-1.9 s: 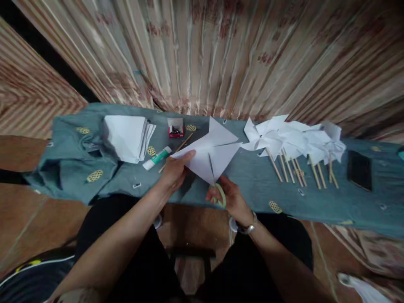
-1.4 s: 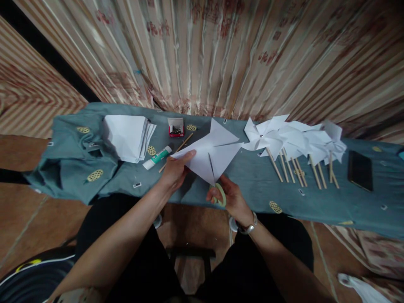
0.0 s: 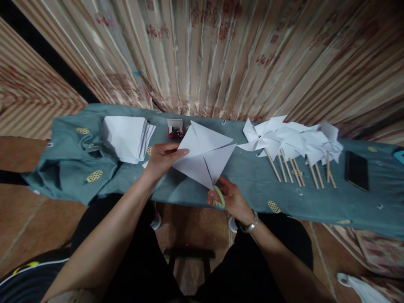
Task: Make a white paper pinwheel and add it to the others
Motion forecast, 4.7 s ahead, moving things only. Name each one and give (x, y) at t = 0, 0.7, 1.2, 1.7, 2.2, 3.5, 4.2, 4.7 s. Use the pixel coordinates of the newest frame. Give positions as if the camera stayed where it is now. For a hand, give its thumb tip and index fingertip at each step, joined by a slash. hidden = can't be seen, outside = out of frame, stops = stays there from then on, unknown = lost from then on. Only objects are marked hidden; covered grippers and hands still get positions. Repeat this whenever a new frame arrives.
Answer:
white paper square with slits: (203, 153) (188, 141) (194, 137) (192, 137) (196, 141) (199, 142) (198, 141) (203, 145)
green-handled scissors: (215, 187) (222, 190) (210, 201) (212, 197) (215, 192) (214, 190) stops
left hand: (191, 151)/(186, 148) (184, 145)/(179, 142) (193, 148)/(186, 146) (195, 150)/(187, 146) (197, 153)/(189, 148) (199, 155)/(192, 153) (199, 154)/(191, 152) (202, 158)/(196, 159)
right hand: (206, 192)/(206, 183) (215, 191)/(211, 180) (204, 213)/(197, 203) (204, 204)/(199, 200) (208, 198)/(203, 196) (206, 198)/(203, 195) stops

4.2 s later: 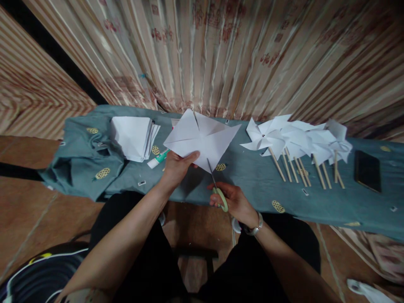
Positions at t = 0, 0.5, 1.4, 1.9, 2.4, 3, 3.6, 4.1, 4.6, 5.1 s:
white paper square with slits: (201, 140) (206, 143) (209, 147) (209, 146) (210, 148) (212, 151) (212, 151) (204, 159) (210, 162) (212, 161)
green-handled scissors: (217, 188) (218, 187) (219, 185) (219, 186) (220, 186) (221, 185) (221, 186) (235, 201) (265, 182) (265, 179)
left hand: (202, 152)/(195, 151) (205, 156)/(199, 157) (208, 160)/(202, 159) (208, 161)/(202, 159) (209, 163)/(203, 158) (210, 165)/(205, 160) (210, 165)/(206, 161) (207, 164)/(202, 157) (214, 167)/(210, 154) (209, 178)/(201, 164)
right hand: (207, 195)/(207, 191) (208, 193)/(207, 191) (209, 194)/(209, 191) (209, 194)/(210, 192) (209, 192)/(211, 192) (210, 191)/(212, 192) (210, 191)/(212, 192) (228, 215)/(229, 206) (265, 188)/(271, 177) (266, 183)/(266, 177)

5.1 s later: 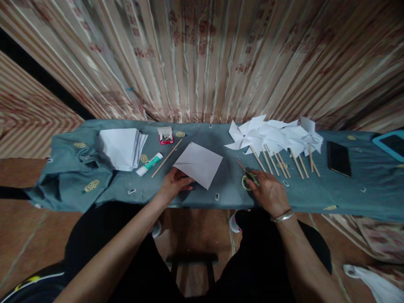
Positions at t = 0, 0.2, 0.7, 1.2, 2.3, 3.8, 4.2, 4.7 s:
green and white glue stick: (151, 163) (151, 163) (151, 163) (151, 163) (175, 169) (210, 147) (212, 153) (207, 156)
white glue stick cap: (141, 171) (141, 171) (141, 171) (141, 171) (162, 179) (149, 167) stops
left hand: (195, 179)/(188, 168) (179, 177)/(168, 160) (199, 185)/(202, 170) (199, 188)/(202, 172) (170, 174)/(175, 169) (178, 168)/(184, 161) (199, 187)/(203, 172) (201, 189)/(204, 170)
right hand: (249, 179)/(250, 173) (239, 176)/(237, 167) (206, 175)/(198, 164) (204, 175)/(199, 165) (188, 184)/(190, 166) (213, 144)/(214, 145) (212, 152)/(212, 153) (203, 161)/(204, 155)

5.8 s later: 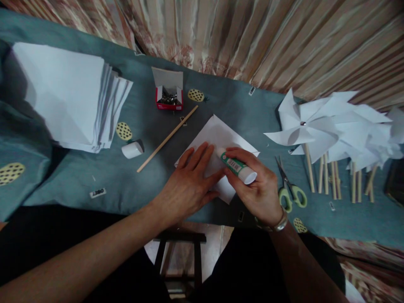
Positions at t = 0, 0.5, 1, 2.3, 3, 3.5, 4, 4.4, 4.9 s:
right hand: (227, 172)/(225, 155) (225, 174)/(221, 159) (227, 177)/(221, 163) (231, 170)/(230, 158) (231, 169)/(230, 155) (230, 167)/(228, 153) (227, 169)/(225, 155) (228, 173)/(222, 160) (231, 171)/(230, 160)

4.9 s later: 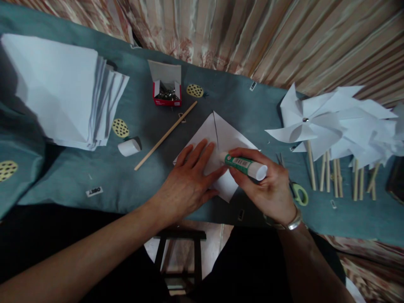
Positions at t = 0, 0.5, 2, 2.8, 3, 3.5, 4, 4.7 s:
green and white glue stick: (244, 165) (271, 148) (229, 179) (216, 188) (209, 190) (140, 140) (137, 137) (137, 137)
white glue stick cap: (129, 147) (129, 147) (190, 178) (187, 192) (181, 195) (120, 149) (115, 149) (115, 149)
left hand: (215, 193)/(226, 167) (216, 191)/(227, 159) (198, 192)/(190, 168) (192, 196)/(201, 183) (202, 200)/(204, 183) (135, 149)/(133, 137) (202, 195)/(210, 182) (205, 186)/(209, 184)
right hand: (231, 169)/(230, 158) (292, 139)/(266, 141) (242, 183)/(234, 168) (223, 192)/(212, 178) (222, 199)/(207, 181) (261, 177)/(251, 171) (242, 193)/(231, 176) (232, 195)/(229, 177)

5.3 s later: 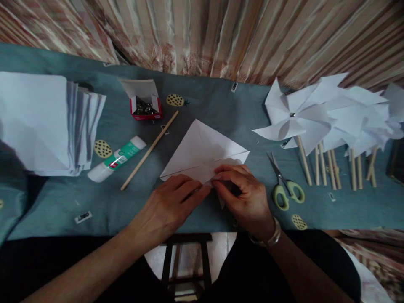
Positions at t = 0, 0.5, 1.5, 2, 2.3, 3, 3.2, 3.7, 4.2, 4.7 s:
left hand: (199, 198)/(211, 190) (201, 195)/(209, 190) (198, 191)/(205, 187) (198, 192)/(205, 187) (197, 193)/(206, 188) (199, 192)/(205, 187) (197, 192)/(203, 187) (169, 176)/(183, 172) (199, 203)/(202, 199) (199, 205)/(200, 204)
right hand: (216, 180)/(211, 181) (218, 182)/(208, 178) (214, 182)/(207, 176) (215, 178)/(207, 169) (214, 179)/(204, 170) (236, 157)/(231, 137) (236, 151)/(234, 134) (233, 168)/(235, 155) (232, 179)/(233, 171) (235, 184)/(220, 179)

